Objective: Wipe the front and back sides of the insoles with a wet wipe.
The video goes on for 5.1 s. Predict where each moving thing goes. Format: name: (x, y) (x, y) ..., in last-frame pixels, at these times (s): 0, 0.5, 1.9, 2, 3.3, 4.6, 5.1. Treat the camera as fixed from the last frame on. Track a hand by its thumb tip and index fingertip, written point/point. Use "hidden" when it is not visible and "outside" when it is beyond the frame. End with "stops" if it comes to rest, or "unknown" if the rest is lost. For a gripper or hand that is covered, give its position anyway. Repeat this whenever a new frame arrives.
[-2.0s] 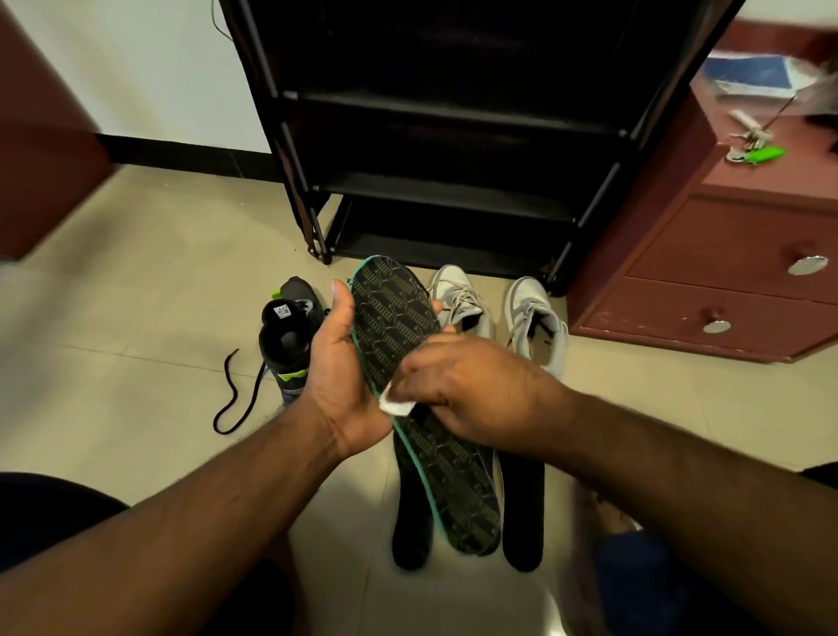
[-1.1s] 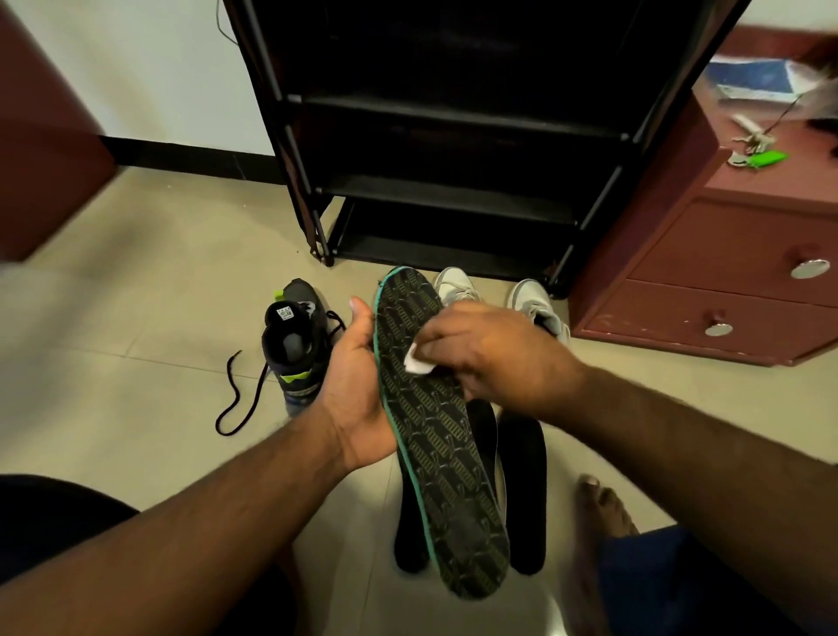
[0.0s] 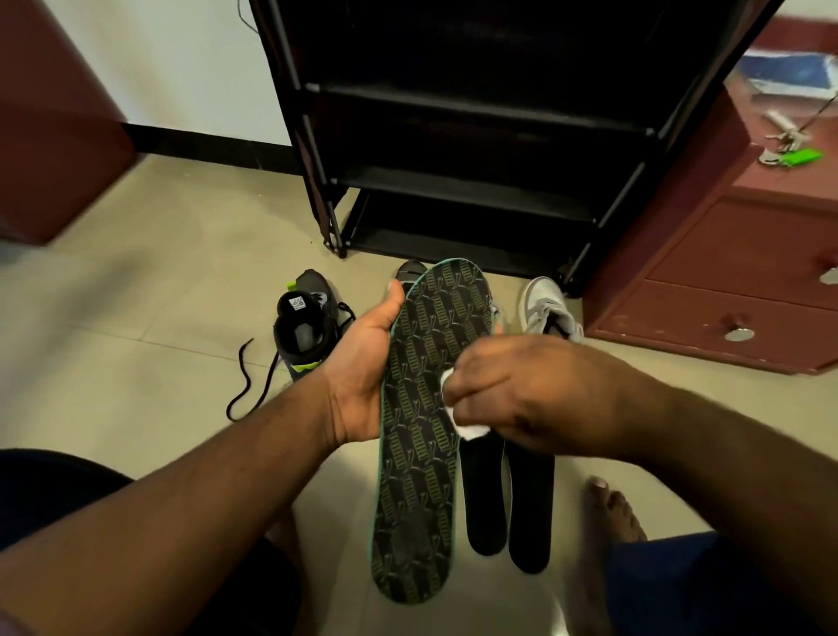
black patterned insole with teal underside: (423, 420) (430, 449) (455, 366) (457, 361) (478, 329) (459, 330) (454, 303)
white wet wipe: (461, 407) (453, 333) (422, 358) (419, 360) (409, 357) (414, 354) (440, 329)
left hand: (403, 281)/(482, 336) (426, 303)/(497, 355) unknown
right hand: (488, 417)/(460, 422) (468, 352)/(454, 340) unknown

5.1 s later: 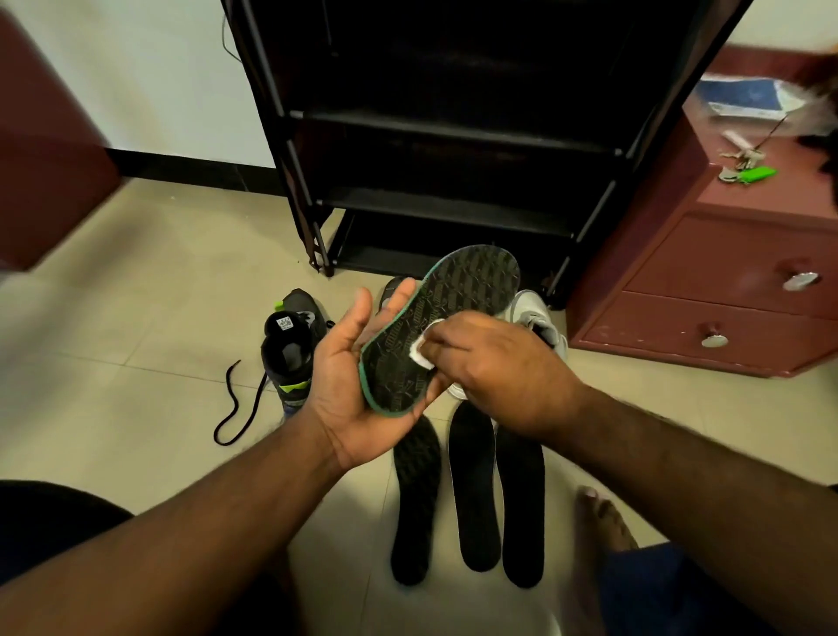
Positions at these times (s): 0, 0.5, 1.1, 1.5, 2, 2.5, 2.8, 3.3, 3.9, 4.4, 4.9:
black patterned insole with teal underside: (436, 321) (424, 312) (438, 344) (435, 340) (436, 354) (434, 348) (426, 346) (418, 345) (395, 325) (379, 300) (381, 303)
white wet wipe: (424, 346) (437, 330) (405, 393) (433, 368) (475, 301) (472, 301) (388, 398) (391, 392) (436, 357) (428, 322) (434, 326)
left hand: (373, 291)/(424, 284) (390, 329)/(427, 292) (382, 299)/(462, 313) (392, 311)/(464, 330) (397, 313)/(454, 335) (411, 330)/(441, 332) (421, 355)/(436, 372) (379, 309)/(458, 328) (367, 304)/(427, 301) (351, 288)/(399, 276) (369, 289)/(393, 271)
right hand: (445, 381)/(428, 355) (466, 340)/(439, 328) (431, 409)/(409, 394) (460, 379)/(437, 380) (505, 315)/(471, 312) (502, 302)/(469, 296) (412, 425)/(391, 399) (410, 434)/(390, 413) (450, 353)/(428, 344) (440, 324)/(416, 311) (438, 331)/(419, 318)

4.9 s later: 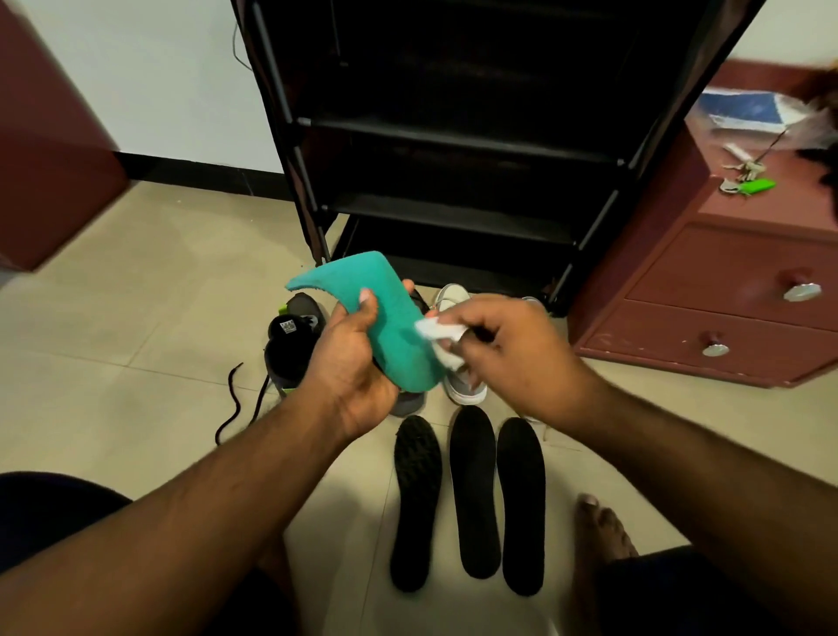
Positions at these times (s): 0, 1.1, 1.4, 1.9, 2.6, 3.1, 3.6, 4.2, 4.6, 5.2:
black patterned insole with teal underside: (388, 308) (395, 319) (396, 322) (409, 320) (418, 340) (413, 373) (420, 403) (434, 406) (448, 390) (449, 404)
white wet wipe: (440, 332) (418, 389) (409, 396) (413, 396) (463, 334) (426, 410) (440, 395) (446, 397) (452, 397) (413, 459)
left hand: (375, 294)/(400, 277) (388, 309)/(405, 286) (393, 318)/(412, 296) (410, 324)/(430, 301) (418, 326)/(439, 305) (425, 357)/(455, 360) (440, 355)/(463, 369) (439, 361)/(470, 368) (436, 363)/(467, 369) (436, 371)/(466, 373)
right hand: (443, 336)/(424, 323) (440, 393)/(427, 379) (434, 394)/(422, 381) (434, 394)/(419, 381) (487, 332)/(466, 315) (445, 402)/(423, 381) (459, 396)/(439, 383) (462, 392)/(442, 375) (465, 384)/(445, 375) (445, 462)/(424, 453)

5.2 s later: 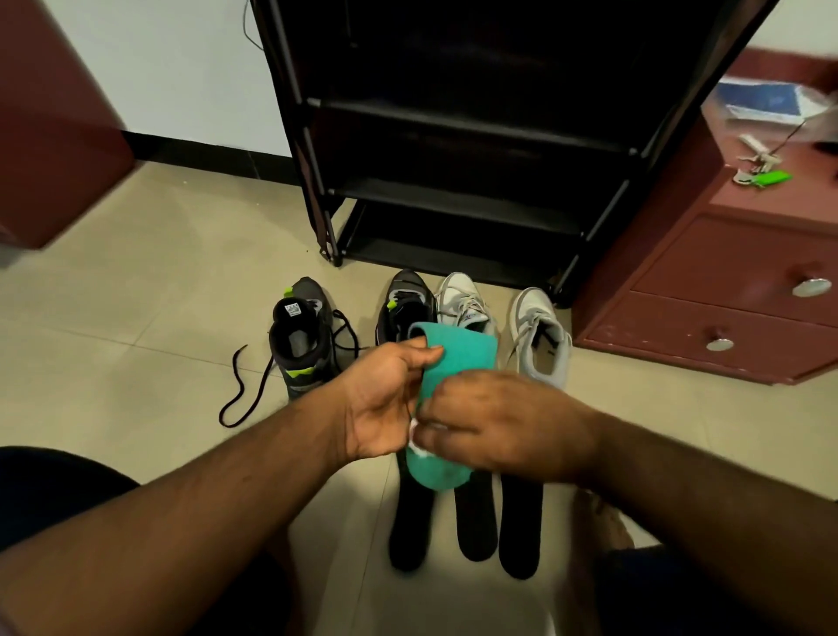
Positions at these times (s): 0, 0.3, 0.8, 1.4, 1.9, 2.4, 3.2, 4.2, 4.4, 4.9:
black patterned insole with teal underside: (453, 387) (453, 397) (472, 395) (465, 386) (470, 415) (461, 423) (452, 459) (475, 421) (470, 450) (474, 432)
white wet wipe: (416, 438) (409, 427) (468, 336) (454, 367) (485, 328) (456, 378) (476, 336) (480, 331) (457, 354) (460, 340)
left hand: (441, 354)/(471, 357) (430, 328)/(481, 370) (477, 370)/(502, 345) (479, 411)/(496, 353) (479, 428)/(508, 345) (484, 414)/(496, 350) (485, 425)/(503, 355) (490, 398)/(493, 346) (483, 403)/(491, 348) (480, 384)/(489, 337)
right hand: (447, 442)/(427, 432) (440, 447)/(421, 433) (482, 339)/(460, 329) (468, 384)/(439, 373) (495, 333)/(474, 323) (473, 377)/(447, 370) (486, 337)/(465, 328) (490, 339)/(472, 325) (468, 364)/(453, 348) (471, 355)/(454, 330)

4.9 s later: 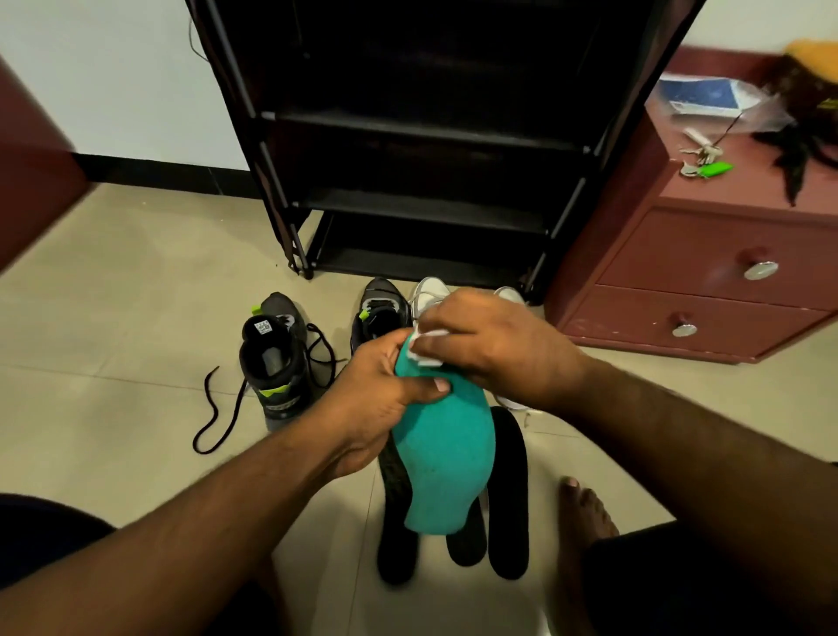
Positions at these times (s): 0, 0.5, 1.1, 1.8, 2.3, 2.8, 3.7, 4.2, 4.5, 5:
black patterned insole with teal underside: (445, 439) (429, 394) (390, 353) (417, 371) (411, 353) (413, 363) (423, 389) (426, 395) (413, 403) (420, 420)
white wet wipe: (426, 348) (437, 327) (444, 352) (409, 355) (406, 424) (413, 413) (387, 441) (409, 374) (381, 460) (391, 425)
left hand: (448, 390)/(454, 342) (427, 344)/(436, 324) (352, 284)/(352, 269) (372, 290)/(457, 310) (375, 300)/(450, 328) (375, 307)/(453, 334) (395, 324)/(465, 357) (398, 328)/(471, 349) (388, 328)/(458, 340) (390, 322)/(470, 351)
right hand: (438, 361)/(419, 338) (449, 326)/(426, 318) (444, 360)/(427, 348) (420, 352)/(395, 342) (431, 449)/(406, 436) (432, 427)/(413, 426) (412, 462)/(391, 449) (435, 401)/(415, 387) (409, 488)/(380, 474) (421, 456)/(395, 437)

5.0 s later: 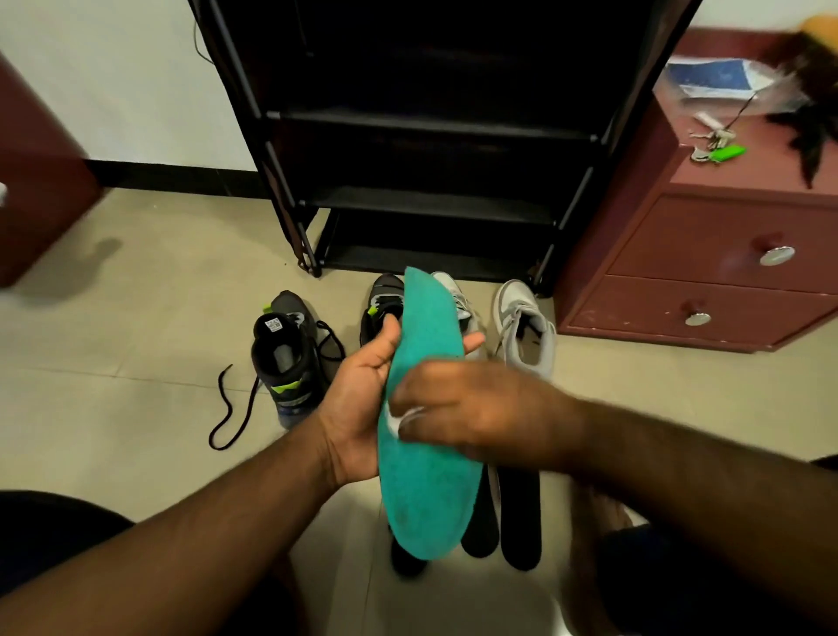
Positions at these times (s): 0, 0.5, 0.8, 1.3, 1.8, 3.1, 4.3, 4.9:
black patterned insole with teal underside: (429, 413) (425, 432) (419, 433) (416, 438) (407, 404) (364, 454) (343, 504) (342, 484)
white wet wipe: (401, 418) (434, 331) (402, 395) (434, 342) (432, 347) (403, 430) (366, 446) (361, 434)
left hand: (398, 317)/(478, 344) (391, 314)/(482, 335) (400, 318)/(478, 339) (412, 322)/(478, 339) (389, 302)/(443, 314) (343, 479)/(354, 474) (343, 544)/(359, 512) (332, 557)/(365, 502)
right hand: (431, 448)/(405, 430) (454, 362)/(435, 339) (432, 422)/(412, 404) (446, 350)/(432, 345) (442, 355)/(426, 355) (403, 433)/(392, 420) (365, 446)/(359, 441) (355, 436)/(353, 435)

